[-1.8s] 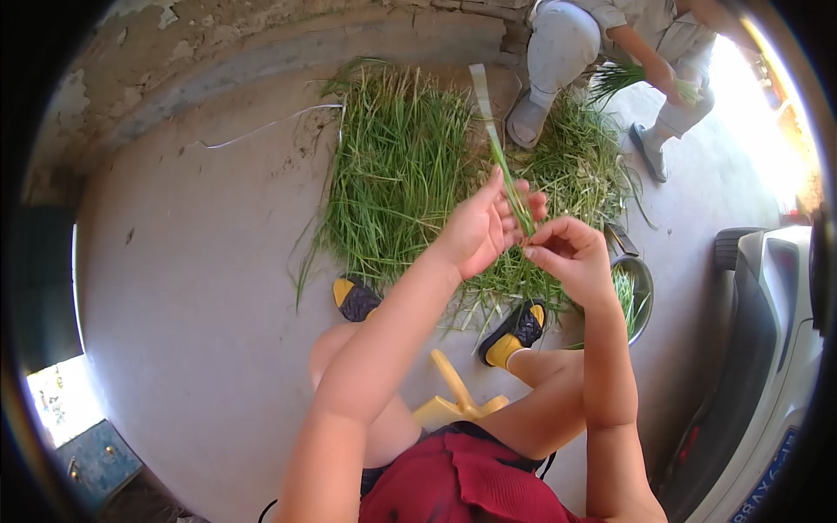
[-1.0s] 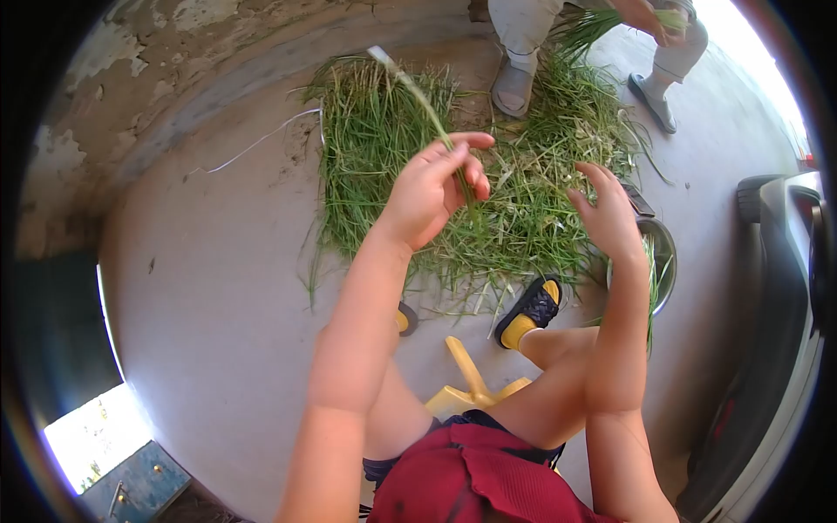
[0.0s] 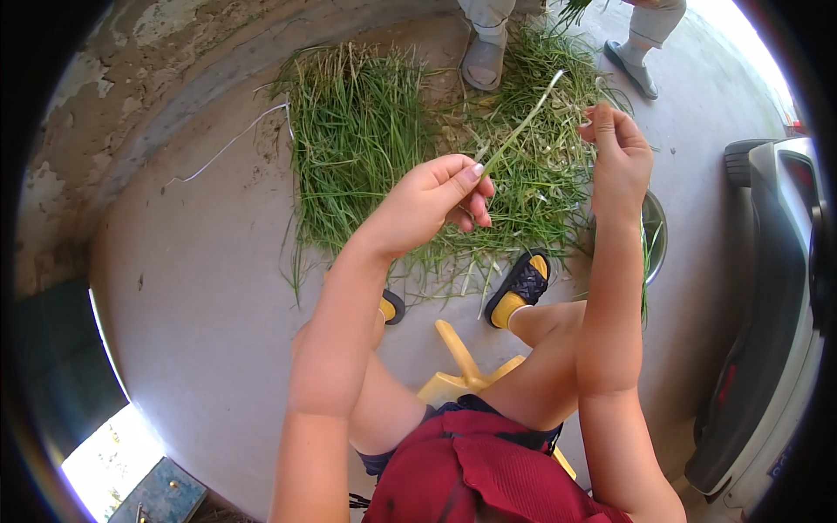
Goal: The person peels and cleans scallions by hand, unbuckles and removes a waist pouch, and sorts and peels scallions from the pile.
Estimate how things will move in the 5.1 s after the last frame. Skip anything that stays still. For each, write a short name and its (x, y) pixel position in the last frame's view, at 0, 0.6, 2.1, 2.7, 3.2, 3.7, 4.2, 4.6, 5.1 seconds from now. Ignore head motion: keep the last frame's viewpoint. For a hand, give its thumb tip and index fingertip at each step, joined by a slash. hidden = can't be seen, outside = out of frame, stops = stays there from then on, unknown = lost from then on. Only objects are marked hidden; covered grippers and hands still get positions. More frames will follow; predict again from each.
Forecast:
long green scallion: (487, 167) (488, 156) (497, 155) (504, 171) (492, 153) (501, 152) (501, 158) (502, 166) (500, 155)
left hand: (477, 168)/(487, 191) (477, 164)/(484, 183) (486, 158)/(499, 186) (492, 172)/(497, 200) (481, 157)/(493, 182) (490, 159)/(500, 182) (486, 161)/(497, 192) (489, 164)/(495, 194) (492, 167)/(493, 173)
right hand: (590, 106)/(578, 111) (514, 144)/(516, 139) (508, 155)/(509, 152) (594, 103)/(591, 103) (557, 139)/(553, 126) (506, 155)/(505, 154) (513, 151)/(514, 152) (617, 106)/(606, 107) (532, 150)/(531, 128)

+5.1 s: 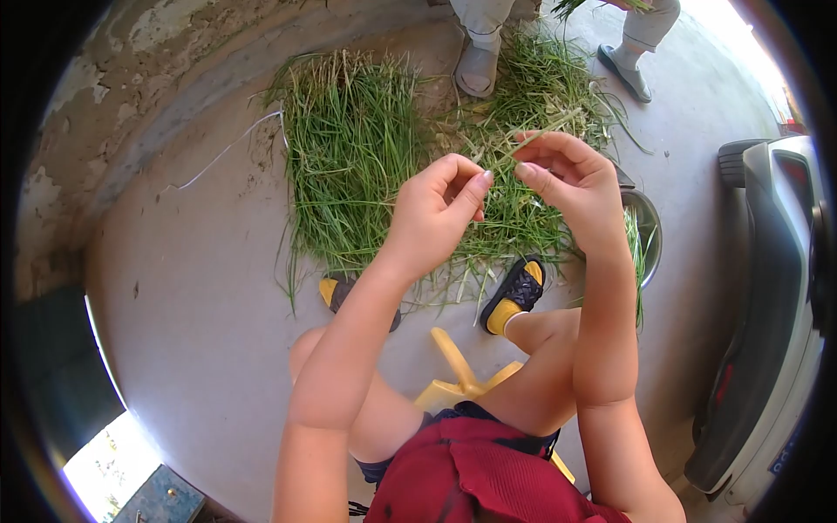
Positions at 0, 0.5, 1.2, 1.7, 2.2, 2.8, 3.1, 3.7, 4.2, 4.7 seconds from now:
long green scallion: (494, 166) (499, 169) (499, 165) (492, 167) (501, 184) (401, 168) (365, 183) (326, 169) (511, 178) (639, 280)
left hand: (486, 179)/(487, 185) (491, 181)/(495, 189) (484, 171)/(496, 189) (472, 173)/(485, 191) (484, 187)/(488, 208) (367, 119)/(387, 123) (302, 121)/(317, 120) (265, 129)/(279, 128) (439, 145)/(448, 140) (426, 151)/(424, 142)
right hand: (527, 161)/(526, 138) (517, 149)/(506, 151) (513, 157)/(512, 161) (533, 137)/(523, 147) (639, 117)/(624, 117) (454, 185)/(429, 186) (430, 223)/(407, 239) (495, 196)/(486, 175) (508, 205)/(513, 222) (648, 285)/(650, 299)

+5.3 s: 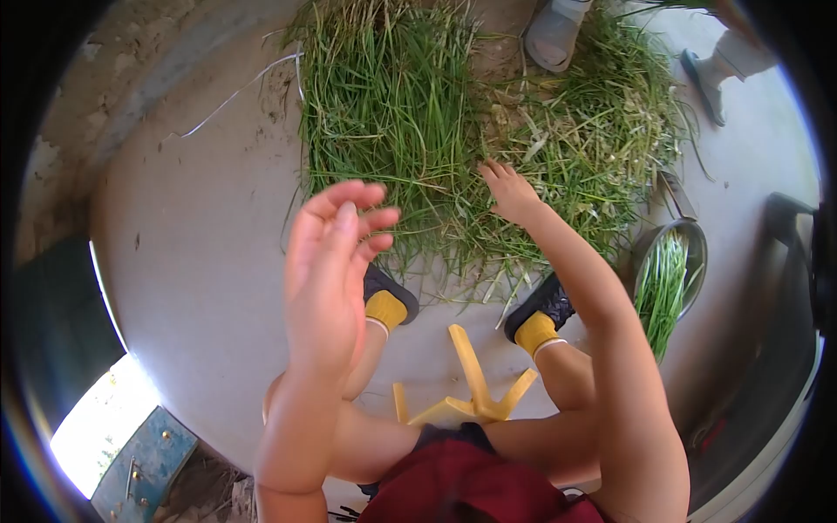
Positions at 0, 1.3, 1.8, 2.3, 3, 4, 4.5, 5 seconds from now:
thin green scallion: hidden hidden hidden (474, 156) (561, 198) (550, 308) (644, 433) (663, 461)
left hand: (345, 213)/(360, 186) (437, 212)/(439, 192) (434, 185)/(433, 162) (435, 171)/(433, 150) (432, 167)/(440, 151) (543, 323)/(543, 300) (632, 452)/(635, 422) (645, 478)/(650, 455)
right hand: (496, 200)/(485, 170) (505, 196)/(507, 187) (512, 192)/(513, 177) (475, 159)/(474, 154) (557, 197)/(558, 189) (578, 319)/(575, 296) (771, 411)/(759, 394) (742, 433)/(717, 421)

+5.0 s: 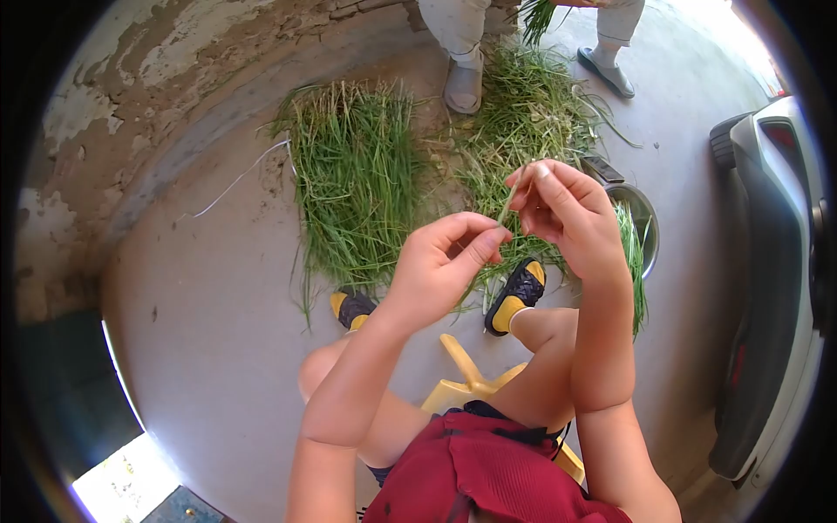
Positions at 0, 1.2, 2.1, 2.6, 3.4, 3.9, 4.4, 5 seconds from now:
thin green scallion: (501, 220) (474, 212) (475, 209) (471, 207) stops
left hand: (497, 235)/(505, 233) (470, 227)/(469, 217) (467, 218)/(468, 214) (463, 218)/(465, 216) (458, 215)/(463, 210) (459, 216)/(463, 211) (466, 219)/(467, 214) (459, 218)/(460, 203)
right hand: (538, 172)/(516, 181) (489, 209)/(489, 202) (486, 204)/(486, 201) (484, 200)/(480, 193) (471, 203)/(463, 200) (473, 203)/(466, 200) (476, 200)/(469, 204) (478, 205)/(480, 186)

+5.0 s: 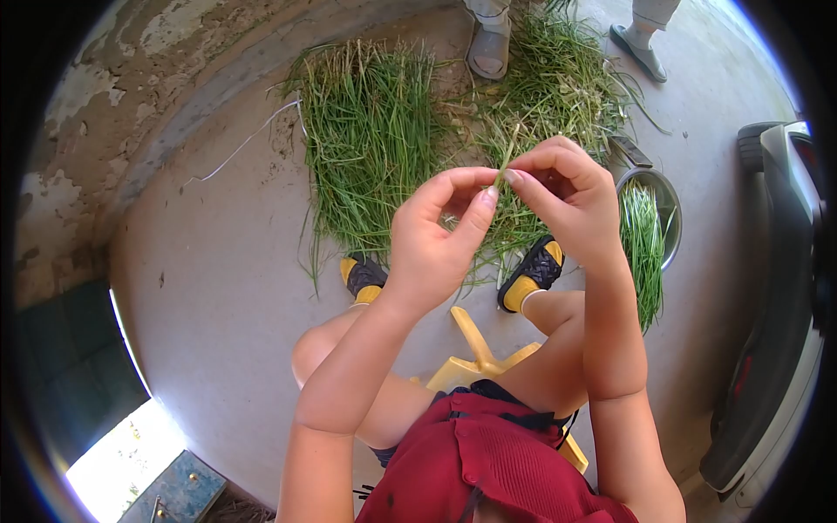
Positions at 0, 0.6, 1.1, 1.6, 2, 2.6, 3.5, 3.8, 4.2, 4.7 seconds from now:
left hand: (490, 196)/(491, 177) (486, 193)/(493, 175) (483, 194)/(485, 191) (480, 190)/(476, 184) (481, 192)/(480, 185) (483, 195)/(481, 186) (484, 190)/(485, 185) (487, 194)/(485, 191) (484, 198)/(484, 195) (493, 207)/(494, 199)
right hand: (512, 182)/(516, 160) (547, 153)/(549, 137) (523, 189)/(513, 173) (501, 190)/(494, 164) (502, 192)/(493, 167) (505, 195)/(502, 176) (530, 171)/(525, 158) (522, 178)/(523, 170) (519, 177)/(527, 177) (515, 181)/(535, 194)

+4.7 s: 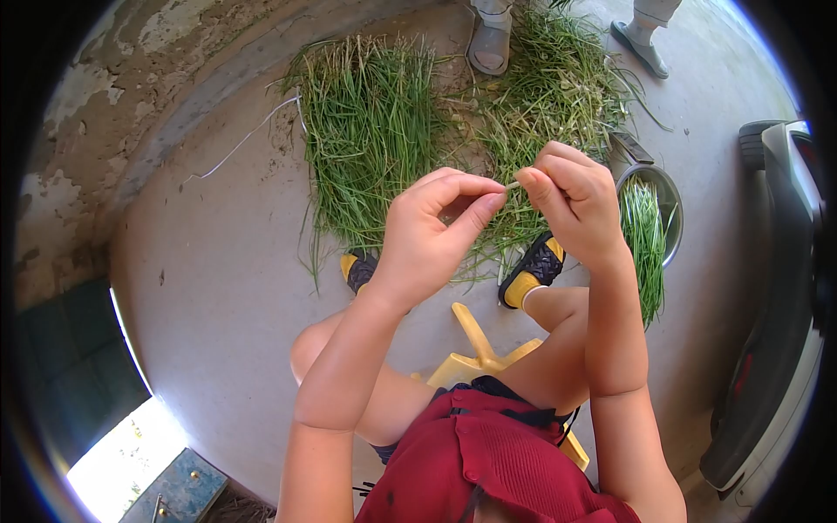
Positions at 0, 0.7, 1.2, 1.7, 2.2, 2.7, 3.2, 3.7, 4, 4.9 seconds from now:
thin green scallion: (509, 187) (499, 185) (478, 187) (475, 184) (480, 202) (485, 199) (500, 198) (520, 189) (499, 218) (528, 172)
left hand: (494, 202)/(496, 193) (490, 191)/(485, 187) (470, 174)/(468, 179) (444, 154)/(445, 151) (453, 164)/(459, 175) (473, 183)/(469, 183) (485, 195)/(484, 176) (447, 194)/(451, 185) (484, 224)/(482, 214) (458, 176)/(454, 180)
right hand: (517, 175)/(537, 189) (507, 182)/(507, 191) (478, 199)/(481, 195) (486, 195)/(479, 195) (490, 211)/(489, 213) (491, 211)/(492, 213) (508, 210)/(514, 204) (533, 200)/(542, 196) (507, 224)/(513, 216) (534, 178)/(534, 185)

